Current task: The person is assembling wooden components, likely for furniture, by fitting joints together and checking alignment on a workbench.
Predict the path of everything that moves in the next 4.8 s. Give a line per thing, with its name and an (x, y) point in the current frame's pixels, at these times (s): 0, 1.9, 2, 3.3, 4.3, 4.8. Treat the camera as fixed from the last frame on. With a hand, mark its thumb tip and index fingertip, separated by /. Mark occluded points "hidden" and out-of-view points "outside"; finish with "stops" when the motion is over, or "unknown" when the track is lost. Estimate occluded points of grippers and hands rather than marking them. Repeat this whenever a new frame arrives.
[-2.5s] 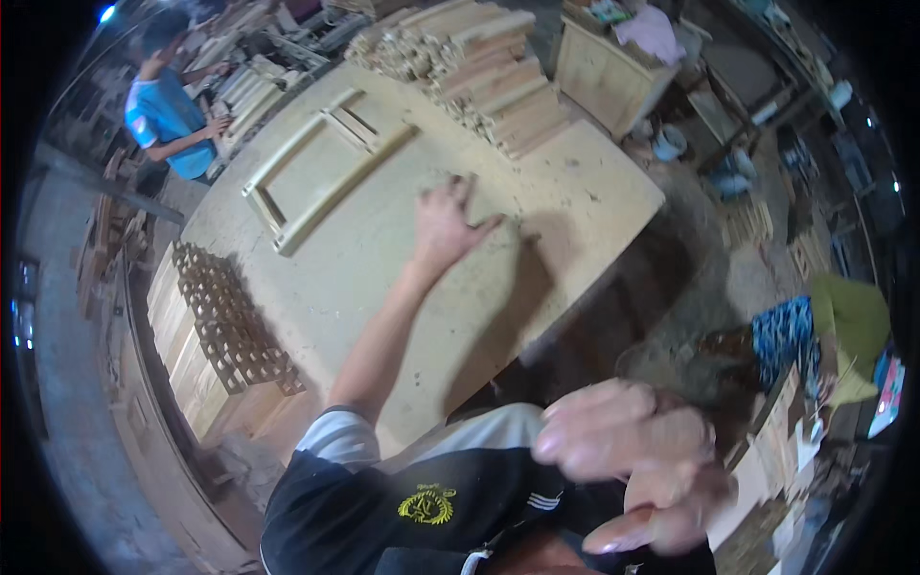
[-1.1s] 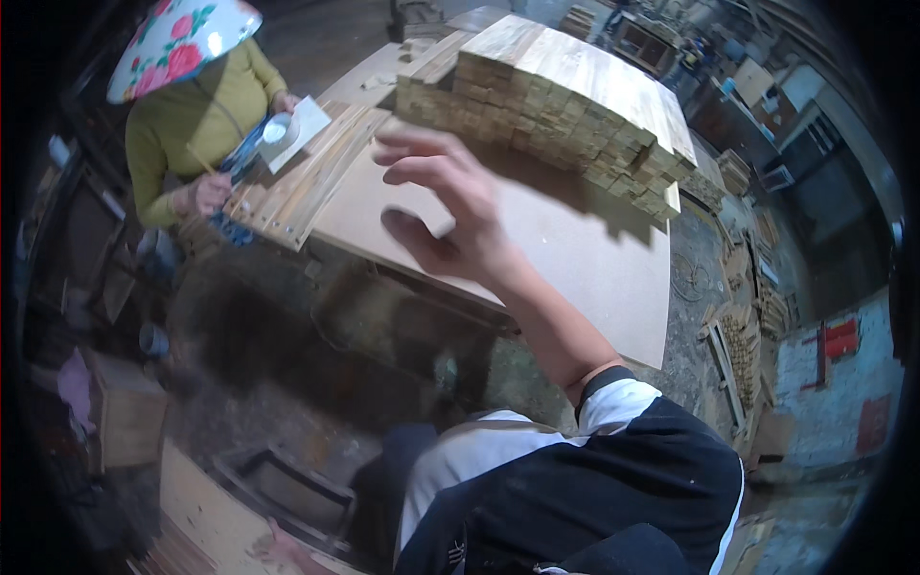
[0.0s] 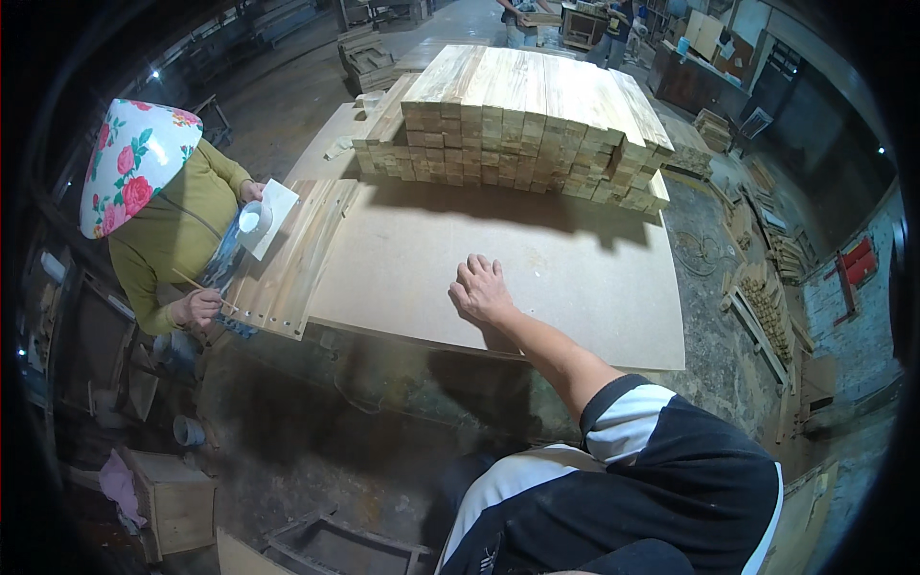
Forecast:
left hand: (327, 570)/outside outside outside (324, 564)/outside outside outside

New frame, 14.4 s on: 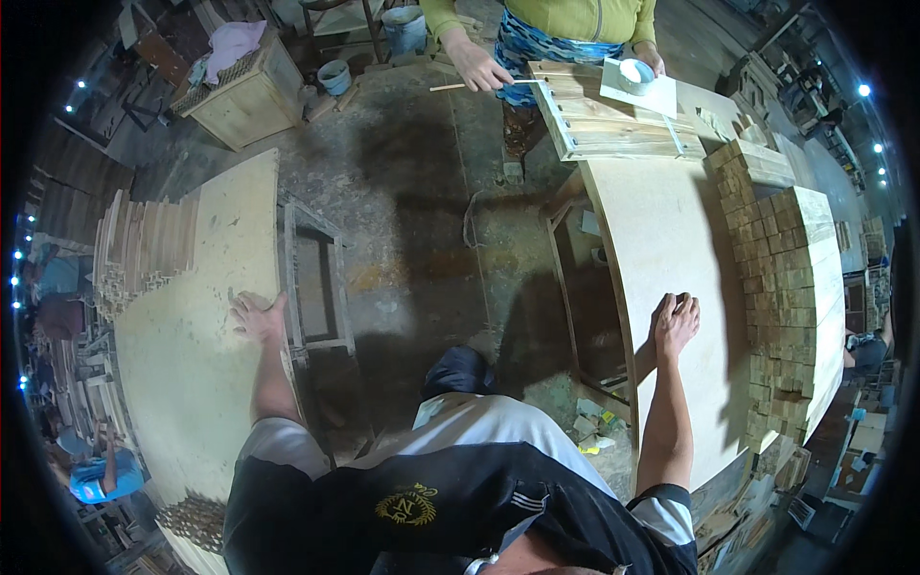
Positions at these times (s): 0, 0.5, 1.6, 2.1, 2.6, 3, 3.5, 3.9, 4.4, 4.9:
bundle of mortised wooden slats: (615, 115) (615, 115) (615, 115) (615, 115) (615, 115) (615, 115) (615, 115) (615, 115) (605, 114) (598, 147)
right hand: (673, 296)/(685, 295) (672, 296)/(682, 297) (675, 298)/(687, 299) (671, 296)/(686, 295) (670, 296)/(686, 295) (670, 298)/(686, 295) (672, 303)/(684, 299) (674, 233)/(676, 231) (660, 173)/(662, 178) (664, 182)/(647, 189)

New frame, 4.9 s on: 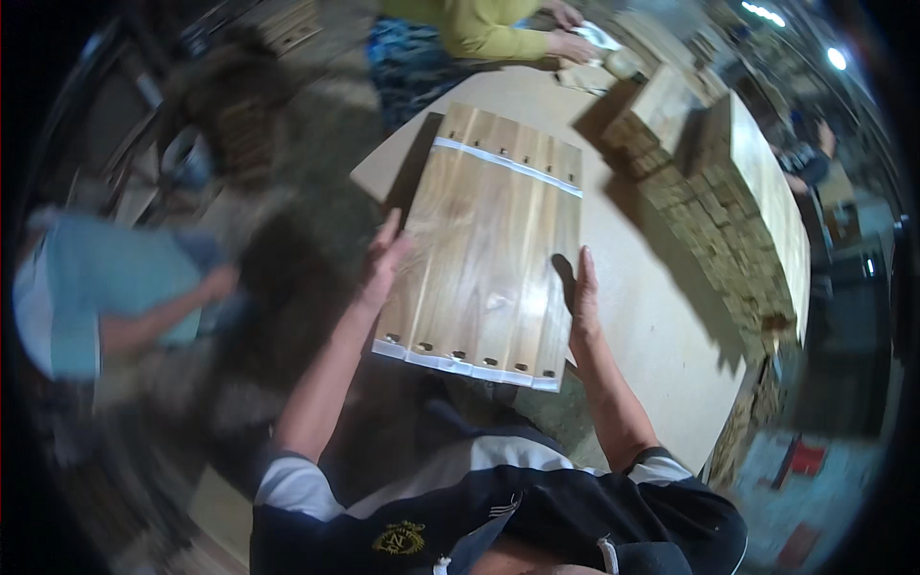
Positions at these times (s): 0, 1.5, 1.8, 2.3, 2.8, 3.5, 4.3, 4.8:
bundle of mortised wooden slats: (486, 247) (284, 449) (282, 450) (281, 478) stops
short tenoned wooden rail: hidden hidden hidden (164, 353) (189, 351) (204, 454) (202, 443) (228, 474)
left hand: (406, 233)/(405, 211) (246, 491)/(264, 489) (241, 498)/(252, 500) (324, 475)/(313, 496) (330, 473)/(325, 493) (172, 458)/(190, 474) (194, 429)/(201, 458) (402, 534)/(413, 553)
right hand: (587, 254)/(563, 250) (285, 437)/(302, 413) (289, 461)/(308, 444) (171, 337)/(157, 343) (197, 341)/(199, 332) (214, 439)/(207, 444) (222, 401)/(215, 405) outside

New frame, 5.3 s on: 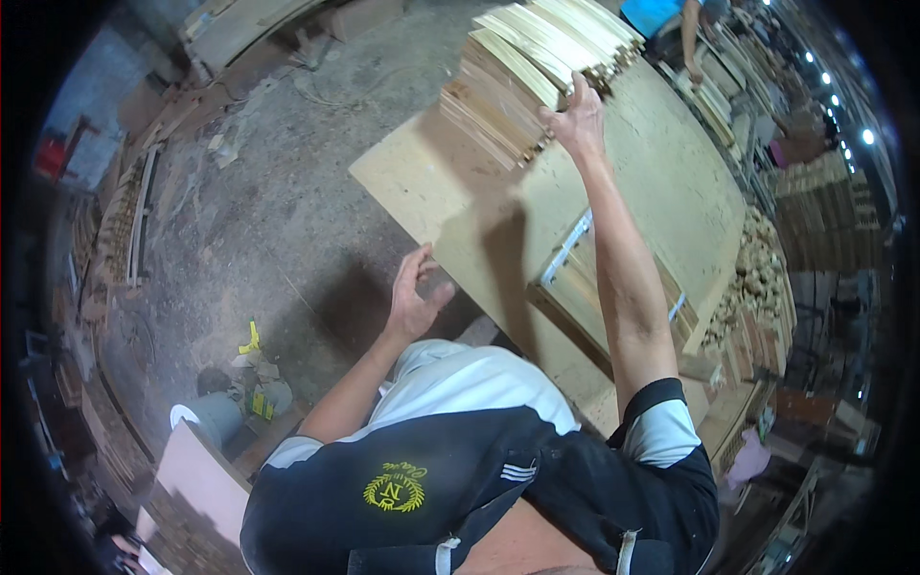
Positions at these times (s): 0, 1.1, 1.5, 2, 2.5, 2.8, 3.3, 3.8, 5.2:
bundle of mortised wooden slats: (592, 295) (592, 295) (592, 295) (592, 295) (592, 295) (592, 295) (592, 295) (592, 295) (619, 286)
short round-tenoned wooden rail: (523, 66) (604, 259) (584, 257) (584, 257) (584, 257) (584, 257) (584, 257) hidden hidden
long mortised wooden slat: hidden hidden (598, 316) (588, 367) (687, 308) (679, 309) (674, 300) (693, 328) hidden
left hand: (447, 282)/(426, 244) (631, 259)/(622, 226) (543, 225)/(533, 217) (513, 284)/(523, 284) (617, 212)/(629, 210) (629, 214)/(636, 199) (604, 193)/(603, 169) (659, 318)/(672, 275) (584, 226)/(563, 207)
right hand: (542, 111)/(567, 84) (556, 274)/(580, 249) (640, 377)/(654, 375) (674, 433)/(660, 426) (755, 408)/(759, 407) (745, 388)/(748, 379) (735, 367)/(733, 360) (730, 374)/(726, 365) (666, 355)/(663, 355)

